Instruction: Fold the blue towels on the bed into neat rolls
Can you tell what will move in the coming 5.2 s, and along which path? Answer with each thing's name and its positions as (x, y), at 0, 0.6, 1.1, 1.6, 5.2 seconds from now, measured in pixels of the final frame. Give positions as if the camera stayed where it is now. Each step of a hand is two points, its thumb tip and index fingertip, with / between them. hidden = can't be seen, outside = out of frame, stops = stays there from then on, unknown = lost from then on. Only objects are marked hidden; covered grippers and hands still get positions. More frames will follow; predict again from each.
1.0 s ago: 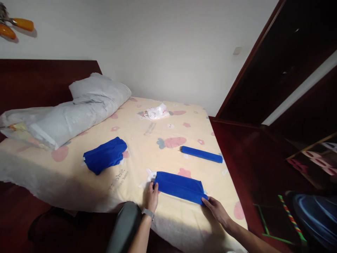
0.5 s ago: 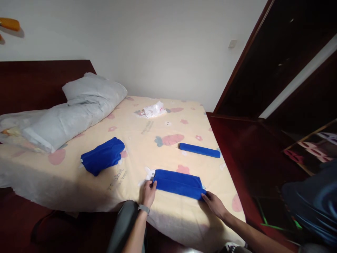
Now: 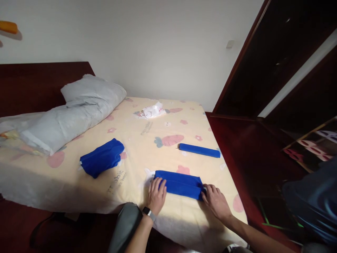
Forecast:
blue towel: (179, 184) (178, 182) (178, 178) (178, 173) (204, 156)
left hand: (165, 188)/(167, 180) (164, 191)/(170, 178) (158, 176)/(159, 172) (160, 167)/(156, 172) (92, 169)/(90, 169)
right hand: (202, 193)/(200, 186) (198, 197)/(193, 184) (201, 187)/(197, 180) (198, 175)/(199, 176) unknown

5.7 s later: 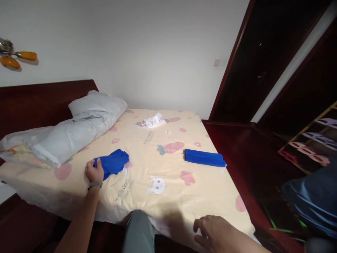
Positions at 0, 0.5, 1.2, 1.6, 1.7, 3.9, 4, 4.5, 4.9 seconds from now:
blue towel: (110, 163) (175, 201) (184, 214) (199, 238) (201, 234) (183, 168) (182, 178) (184, 191) (184, 194)
left hand: (100, 160)/(98, 161) (199, 223)/(201, 217) (199, 234)/(201, 229) (193, 213)/(194, 207) (191, 203)/(190, 201) (127, 166)/(132, 161) (128, 189)/(136, 184) (129, 205)/(134, 201) (128, 208)/(132, 204)

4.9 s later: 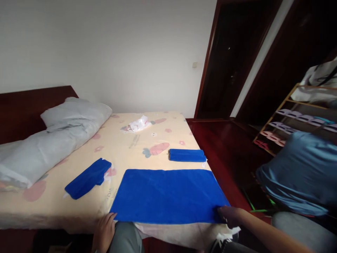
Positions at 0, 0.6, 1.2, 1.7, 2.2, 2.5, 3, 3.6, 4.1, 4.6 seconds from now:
blue towel: (168, 195) (168, 199) (172, 197) (161, 197) (146, 202) (145, 201) (143, 196) (145, 201) (166, 237) (169, 232)
left hand: (112, 221)/(116, 215) (234, 228)/(233, 220) (230, 223)/(237, 214) (169, 206)/(169, 208) (114, 216)/(115, 218) (114, 218)/(115, 220) (109, 213)/(110, 215) (102, 213)/(102, 206) (120, 213)/(122, 206) (125, 229)/(127, 221)
right hand: (233, 227)/(226, 222) (210, 172)/(212, 171) (212, 168)/(211, 169) (178, 161)/(175, 161) (133, 166)/(133, 168) (127, 172)/(129, 172) (130, 161)/(132, 162) (185, 167)/(183, 164) (218, 202)/(215, 198) (218, 206)/(215, 206)

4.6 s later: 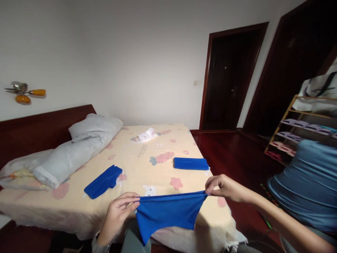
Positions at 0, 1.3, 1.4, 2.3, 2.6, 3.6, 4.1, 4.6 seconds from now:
blue towel: (170, 212) (173, 201) (172, 199) (174, 196) (174, 196) (175, 195) stops
left hand: (138, 203)/(139, 201) (145, 171)/(145, 168) (153, 166)/(152, 163) (156, 179)/(155, 178) (153, 221)/(159, 212) (154, 212)/(156, 211) (155, 205)/(153, 209) (155, 203)/(153, 205)
right hand: (206, 193)/(206, 196) (200, 171)/(200, 170) (193, 168)/(195, 170) (190, 179)/(189, 180) (195, 228)/(187, 214) (202, 216)/(199, 216) (197, 211)/(199, 213) (198, 207)/(201, 212)

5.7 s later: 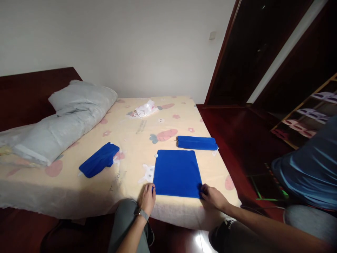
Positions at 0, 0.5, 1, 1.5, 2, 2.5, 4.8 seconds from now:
left hand: (153, 188)/(155, 187) (153, 186)/(154, 184) (153, 187)/(155, 187) (178, 206)/(181, 193) (161, 198)/(165, 187) (153, 193)/(162, 187) (152, 185)/(152, 184)
right hand: (203, 193)/(201, 191) (203, 192)/(202, 191) (203, 193)/(201, 190) (196, 211)/(183, 195) (206, 202)/(197, 192) (209, 196)/(198, 190) (200, 186)/(200, 187)

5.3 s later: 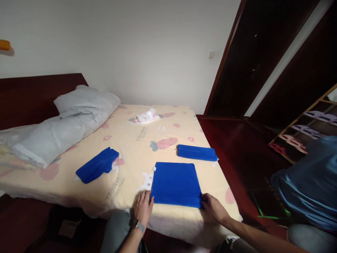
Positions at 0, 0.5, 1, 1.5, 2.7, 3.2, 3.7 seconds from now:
left hand: (150, 196)/(151, 192) (174, 215)/(177, 199) (157, 204)/(163, 193) (152, 197)/(158, 192) (153, 193)/(153, 190) (154, 194)/(151, 190) (152, 191)/(150, 189)
right hand: (203, 201)/(201, 198) (195, 222)/(182, 204) (204, 214)/(193, 200) (204, 201)/(196, 196) (201, 195)/(199, 196) (199, 195)/(199, 199) (199, 194)/(203, 202)

